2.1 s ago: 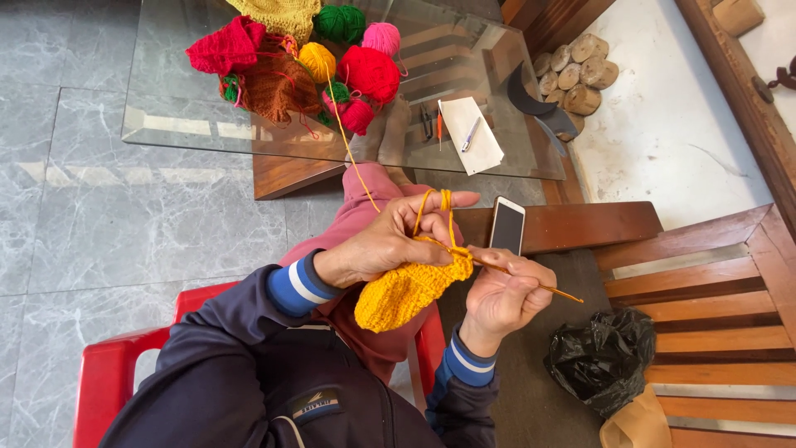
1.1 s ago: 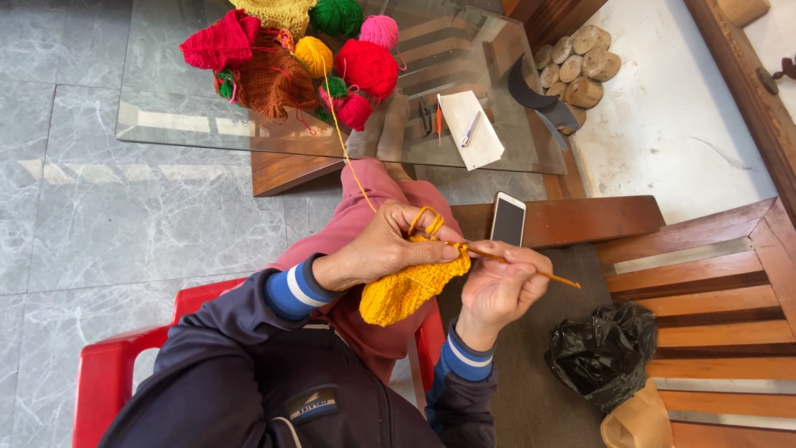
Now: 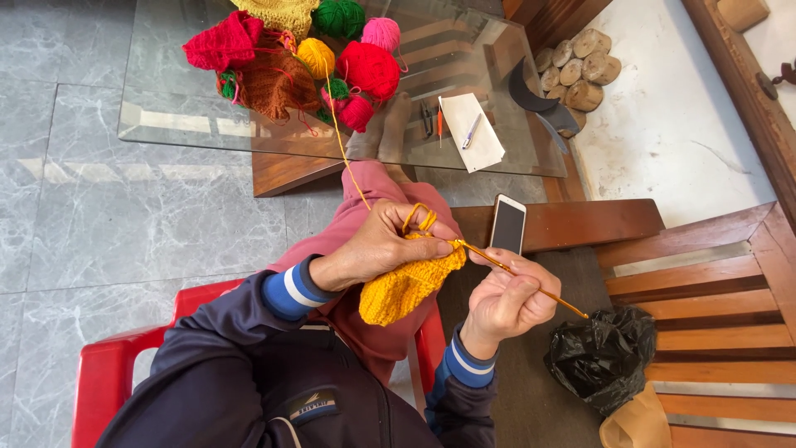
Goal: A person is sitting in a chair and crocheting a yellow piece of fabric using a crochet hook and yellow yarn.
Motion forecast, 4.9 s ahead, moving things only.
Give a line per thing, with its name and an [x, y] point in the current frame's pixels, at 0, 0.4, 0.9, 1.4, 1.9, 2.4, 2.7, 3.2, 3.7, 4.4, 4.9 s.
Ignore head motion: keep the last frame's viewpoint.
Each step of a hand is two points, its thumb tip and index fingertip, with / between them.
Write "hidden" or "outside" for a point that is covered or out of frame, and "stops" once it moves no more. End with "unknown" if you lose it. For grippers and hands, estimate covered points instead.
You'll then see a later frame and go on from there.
yellow crocheted piece: [405, 285] [405, 284] [406, 287] [412, 286] [408, 288] [381, 299] [375, 303] [428, 260] [426, 279] [449, 286] [452, 266]
gold crochet hook: [522, 277] [524, 274] [527, 277] [513, 261] [512, 251] [510, 276] [505, 272] [492, 245] [488, 251] [507, 262] [527, 270]
left hand: [454, 252]/[455, 234] [453, 249]/[453, 235] [454, 248]/[455, 237] [461, 267]/[466, 239] [452, 253]/[449, 260] [438, 275]/[438, 279] [427, 289]/[433, 292] [463, 259]/[460, 249] [466, 265]/[432, 159] [431, 206]/[406, 208] [463, 274]/[462, 171]
right hand: [540, 286]/[517, 272] [545, 283]/[521, 271] [545, 285]/[522, 273] [530, 267]/[510, 256] [531, 252]/[511, 249] [527, 284]/[501, 276] [528, 270]/[499, 270] [507, 242]/[487, 241] [495, 247]/[474, 243] [528, 255]/[509, 262] [537, 268]/[515, 262]

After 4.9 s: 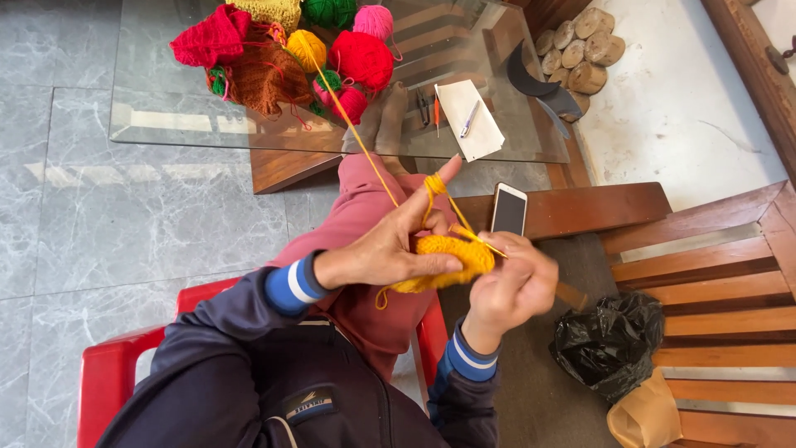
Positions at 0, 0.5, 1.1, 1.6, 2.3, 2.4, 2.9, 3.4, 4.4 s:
yellow crocheted piece: [445, 261] [444, 254] [409, 267] [406, 268] [409, 256] [409, 270] [403, 262] [407, 263] [399, 246]
gold crochet hook: [522, 264] [521, 255] [523, 252] [525, 256] [468, 277] [465, 275] [505, 289] [512, 277] [445, 265]
left hand: [457, 269]/[452, 164] [460, 256]/[464, 176] [441, 247]/[458, 187] [438, 248]/[457, 188] [437, 230]/[441, 177] [439, 235]/[442, 180] [440, 229]/[444, 201] [440, 226]/[430, 203] [427, 196]/[412, 176]
right hand: [532, 261]/[510, 255] [542, 262]/[523, 250] [544, 255]/[525, 248] [539, 257]/[517, 249] [455, 269]/[462, 254] [450, 270]/[459, 254] [515, 292]/[502, 285] [525, 284]/[512, 269] [431, 269]/[433, 255]

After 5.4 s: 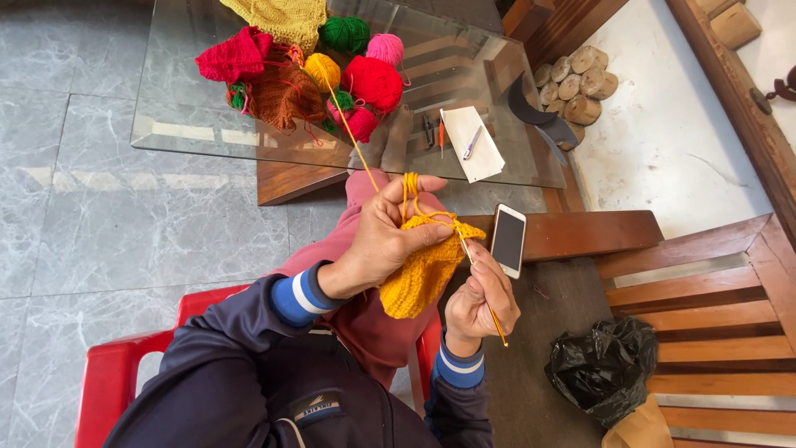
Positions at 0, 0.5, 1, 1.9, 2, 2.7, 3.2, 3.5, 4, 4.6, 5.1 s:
yellow crocheted piece: [423, 268] [430, 258] [451, 255] [462, 252] [453, 255] [448, 265] [421, 276] [416, 281] [442, 284] [448, 291] [445, 295]
gold crochet hook: [481, 284] [497, 285] [498, 299] [477, 272] [490, 283] [471, 267] [507, 297] [520, 295] [517, 277] [510, 280] [506, 287]
left hand: [456, 231]/[444, 181] [453, 236]/[440, 167] [443, 218]/[450, 205] [464, 247]/[456, 178] [451, 249]/[458, 185] [462, 254]/[465, 189] [452, 248]/[471, 212] [449, 249]/[461, 230] [454, 242]/[460, 230] [444, 292]/[466, 170] [449, 226]/[454, 217]
right hand: [476, 286]/[477, 268] [493, 284]/[486, 270] [494, 307]/[488, 287] [468, 278]/[476, 265] [490, 282]/[483, 265] [457, 276]/[465, 260] [511, 311]/[503, 290] [537, 308]/[518, 291] [539, 287]/[517, 279] [518, 276]/[504, 277] [529, 283]/[508, 286]

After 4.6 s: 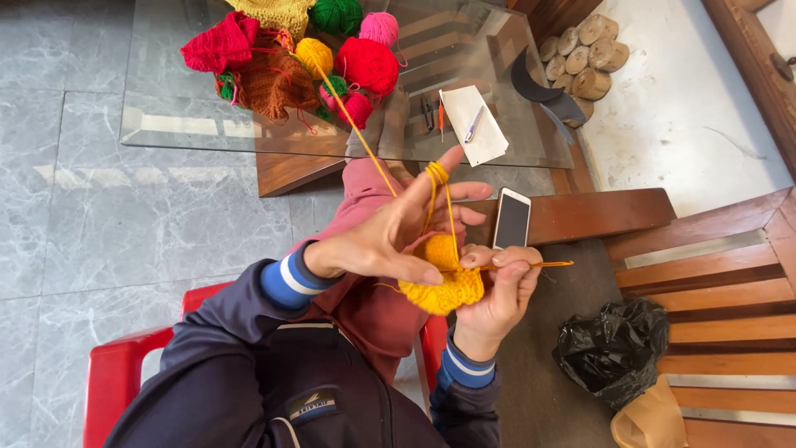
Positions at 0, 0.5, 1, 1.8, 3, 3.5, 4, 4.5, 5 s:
yellow crocheted piece: [444, 280] [443, 284] [451, 279] [444, 261] [437, 271] [443, 290] [456, 288] [425, 273] [420, 273]
gold crochet hook: [510, 266] [506, 274] [511, 270] [499, 272] [514, 262] [516, 275] [522, 274] [475, 267] [518, 292]
left hand: [438, 283]/[460, 154] [443, 213]/[449, 204] [456, 315]/[495, 200] [466, 258]/[470, 174] [461, 260]/[474, 213] [444, 211]/[435, 213] [423, 283]/[473, 167] [469, 260]/[447, 159] [463, 262]/[457, 156]
right hand: [518, 263]/[503, 263] [530, 269]/[508, 272] [538, 273]/[511, 272] [508, 287]/[493, 264] [527, 263]/[504, 261] [543, 275]/[517, 275] [547, 277]/[525, 274] [469, 276]/[475, 263] [525, 300]/[510, 277]

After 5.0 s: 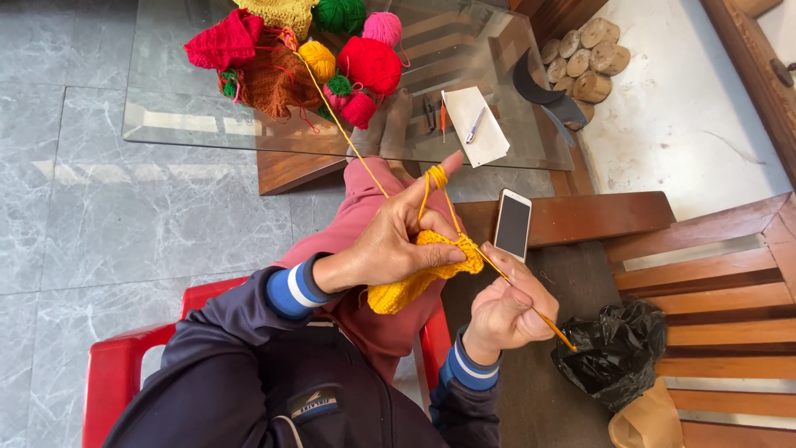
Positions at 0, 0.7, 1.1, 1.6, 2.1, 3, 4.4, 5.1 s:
yellow crocheted piece: [423, 274] [399, 291] [425, 283] [403, 298] [384, 303] [458, 265] [455, 286] [457, 275]
gold crochet hook: [520, 294] [521, 304] [521, 306] [520, 317] [518, 313] [508, 260] [543, 301] [535, 289]
left hand: [465, 264]/[460, 158] [447, 271]/[480, 184] [464, 279]/[473, 170] [445, 265]/[472, 184] [429, 281]/[481, 216] [477, 272]/[480, 191] [452, 225]/[413, 242] [471, 271]/[487, 202]
right hand: [527, 302]/[512, 279] [535, 315]/[516, 292] [526, 316]/[511, 294] [533, 333]/[516, 307] [531, 331]/[510, 307] [526, 260]/[512, 264] [566, 307]/[538, 293] [550, 295]/[535, 280]

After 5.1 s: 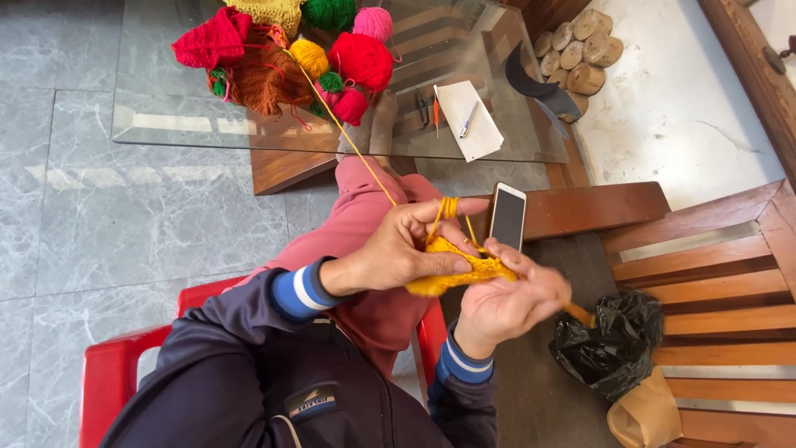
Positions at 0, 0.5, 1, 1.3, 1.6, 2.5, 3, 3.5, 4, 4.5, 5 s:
yellow crocheted piece: [453, 271] [425, 264] [419, 264] [416, 266] [414, 266] [424, 251] [423, 250] [418, 251] [415, 253] [434, 249] [424, 268]
gold crochet hook: [531, 284] [529, 266] [527, 269] [525, 268] [523, 270] [471, 262] [485, 255] [491, 272] [519, 280] [503, 247] [476, 252]
left hand: [466, 267]/[481, 198] [447, 254]/[467, 201] [442, 249]/[461, 202] [444, 248]/[461, 203] [444, 248]/[459, 204] [455, 226]/[448, 188] [454, 231]/[448, 176] [451, 231]/[452, 187] [453, 229]/[433, 214] [461, 241]/[449, 155] [465, 252]/[459, 168]
right hand: [546, 289]/[530, 274] [550, 271]/[528, 264] [542, 272]/[520, 264] [542, 273]/[521, 263] [531, 271]/[514, 261] [465, 265]/[470, 250] [479, 262]/[479, 242] [496, 283]/[487, 261] [532, 289]/[516, 275] [516, 251]/[499, 245] [466, 254]/[476, 242]

